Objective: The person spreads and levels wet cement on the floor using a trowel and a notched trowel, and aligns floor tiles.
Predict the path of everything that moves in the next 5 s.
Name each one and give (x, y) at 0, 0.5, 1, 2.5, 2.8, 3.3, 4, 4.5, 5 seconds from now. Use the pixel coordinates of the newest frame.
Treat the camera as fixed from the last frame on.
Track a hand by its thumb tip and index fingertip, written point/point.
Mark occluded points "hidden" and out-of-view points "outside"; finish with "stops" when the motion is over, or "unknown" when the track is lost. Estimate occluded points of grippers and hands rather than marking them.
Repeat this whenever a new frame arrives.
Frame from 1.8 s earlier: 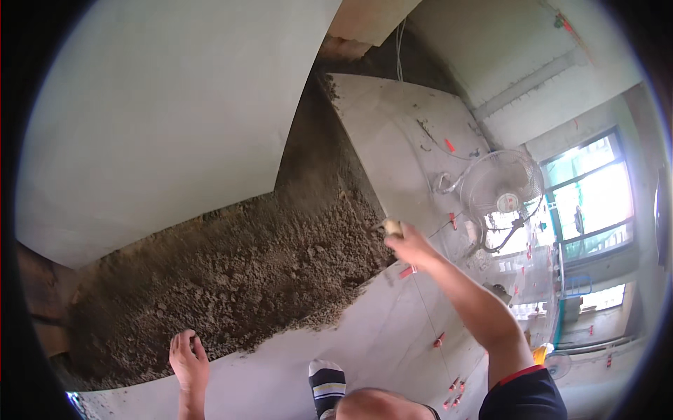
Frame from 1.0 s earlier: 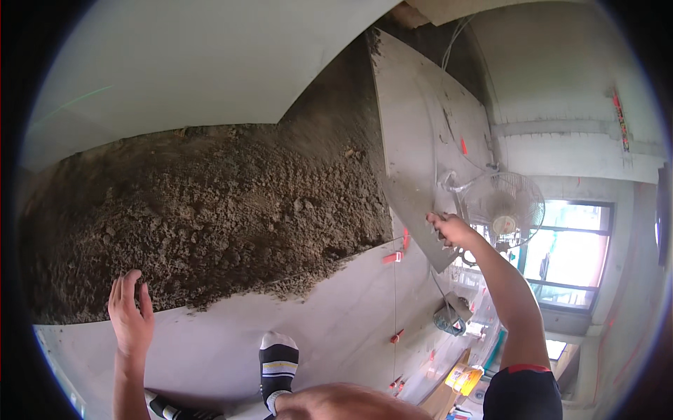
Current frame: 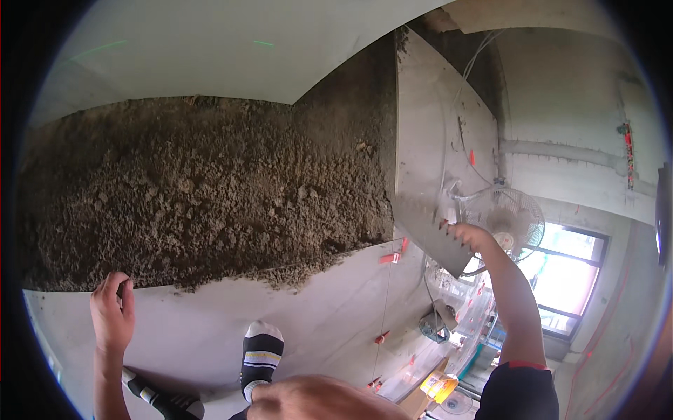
notched trowel with wooden handle: (431, 233) (436, 234) (438, 241) (430, 236) (432, 234) (412, 199) (340, 149) (342, 191) (336, 216)
left hand: (126, 284)/(125, 282) (151, 308)/(144, 312) (148, 312)/(136, 321) (146, 309)/(134, 320) (148, 307)/(134, 317) (249, 328)/(256, 316) (277, 301)/(272, 260) (98, 330)/(85, 280) (90, 378)/(72, 359)
right hand: (448, 234)/(442, 235) (450, 228)/(446, 232) (452, 235)/(448, 238) (448, 234)/(451, 232) (442, 230)/(436, 236) (422, 217)/(428, 212) (365, 176)/(361, 163) (367, 214)/(359, 207) (343, 223)/(340, 217)

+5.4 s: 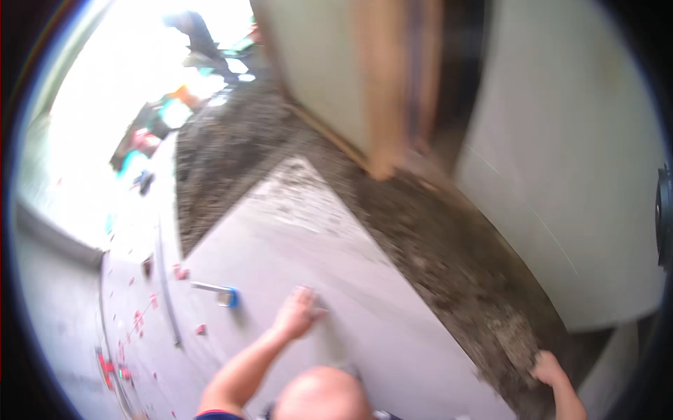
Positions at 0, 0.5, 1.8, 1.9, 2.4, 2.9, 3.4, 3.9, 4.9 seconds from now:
notched trowel with wooden handle: (523, 351) (304, 172) (535, 352) (526, 350) (484, 342) (294, 170) (451, 245) (535, 331) (479, 292)
left hand: (319, 311)/(308, 291) (318, 301)/(306, 281) (284, 285)/(276, 268) (285, 286)/(277, 268) (292, 290)/(286, 271) (321, 292)/(309, 273) (313, 293)/(306, 275) (298, 285)/(289, 268) (317, 294)/(305, 273)
right hand: (531, 367)/(534, 359) (313, 176)/(331, 175) (529, 374)/(538, 367) (517, 372)/(523, 365) (494, 357)/(499, 347) (307, 178)/(323, 179) (470, 267)/(477, 257) (525, 354)/(535, 348) (489, 306)/(493, 298)

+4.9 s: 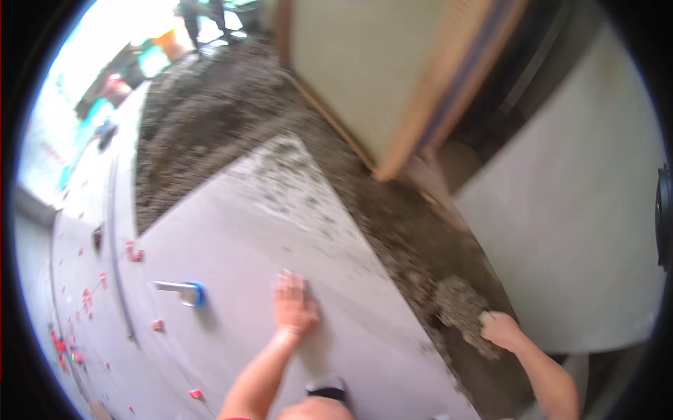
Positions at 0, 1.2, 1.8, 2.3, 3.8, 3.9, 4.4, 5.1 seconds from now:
notched trowel with wooden handle: (471, 317) (479, 289) (439, 310) (358, 199) outside outside (475, 401) (440, 375)
left hand: (307, 301)/(297, 276) (299, 294)/(291, 272) (303, 291)/(292, 270) (312, 302)/(298, 280) (338, 313)/(340, 298) (331, 314)/(339, 293) (331, 322)/(346, 294) (379, 409)/(393, 404)
right hand: (480, 331)/(483, 323) (479, 315)/(488, 307) (442, 324)/(443, 315) (363, 204)/(376, 216) outside outside (486, 414)/(482, 414) (447, 382)/(440, 386)

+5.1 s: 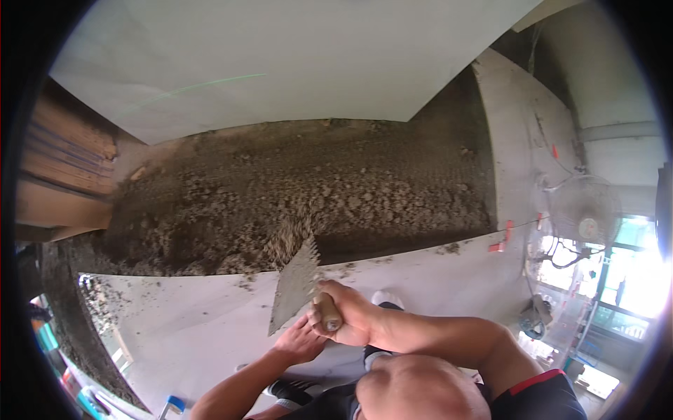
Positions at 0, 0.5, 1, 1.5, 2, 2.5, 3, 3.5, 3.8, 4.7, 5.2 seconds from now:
notched trowel with wooden handle: (299, 289) (371, 236) (355, 248) (209, 259) (463, 163) (484, 184) (477, 192) (417, 193) (351, 199) (479, 179) (452, 196)
left hand: (324, 341)/(332, 324) (225, 268)/(196, 245) (190, 295)/(172, 302) (194, 294)/(177, 297) (182, 295)/(165, 295) (177, 296)/(159, 296) (177, 298)/(160, 298) (180, 297)/(164, 298) (182, 294)/(164, 296) (175, 297)/(157, 297) (175, 295)/(157, 296)
right hand: (319, 283)/(313, 299) (401, 242)/(393, 233) (360, 233)/(357, 227) (215, 238)/(219, 232) (480, 185)/(482, 175) (489, 184)/(494, 180) (481, 194)/(485, 193) (425, 197)/(429, 198) (363, 200)/(367, 196) (484, 180)/(493, 178) (463, 199)/(467, 197)

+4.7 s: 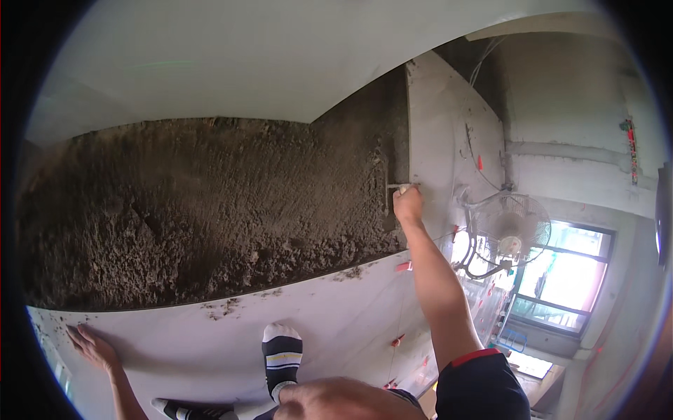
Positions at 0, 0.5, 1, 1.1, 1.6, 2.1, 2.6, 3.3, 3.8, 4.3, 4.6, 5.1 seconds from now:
notched trowel with wooden handle: (389, 189) (356, 207) (234, 219) (199, 226) (112, 242) (143, 166) (64, 246) (417, 226) (365, 288) (368, 270) (380, 266) (380, 262)
left hand: (79, 326)/(65, 326) (78, 325)/(65, 327) (80, 323)/(68, 326) (84, 323)/(70, 326) (89, 323)/(73, 327) (94, 316)/(76, 324) (94, 316)/(75, 324) (104, 307)/(77, 297) (233, 281)/(215, 246) (202, 299)/(186, 267) (200, 297)/(183, 264) (200, 295)/(182, 262)
right hand: (395, 190)/(406, 189) (368, 212)/(373, 209) (249, 223)/(256, 214) (215, 225)/(223, 215) (120, 232)/(126, 223) (152, 160)/(161, 150) (65, 229)/(68, 216) (429, 226)/(431, 211) (371, 303)/(381, 301) (369, 276)/(368, 278) (380, 263)/(382, 264) (381, 263)/(383, 265)

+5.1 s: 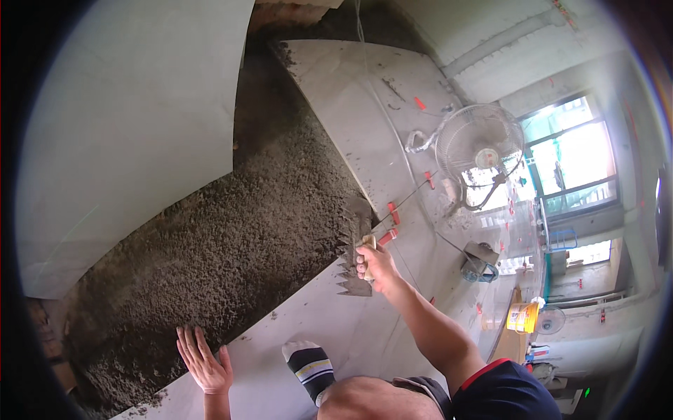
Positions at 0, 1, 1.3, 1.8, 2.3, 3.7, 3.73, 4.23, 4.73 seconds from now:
notched trowel with wooden handle: (357, 248) (357, 251) (360, 252) (360, 246) (363, 247) (306, 159) (306, 159) (309, 159) (308, 154)
right hand: (358, 248)/(362, 249) (360, 247)/(364, 249) (363, 247)/(366, 248) (364, 242)/(367, 243) (364, 245)/(367, 247) (304, 153)/(306, 158) stops

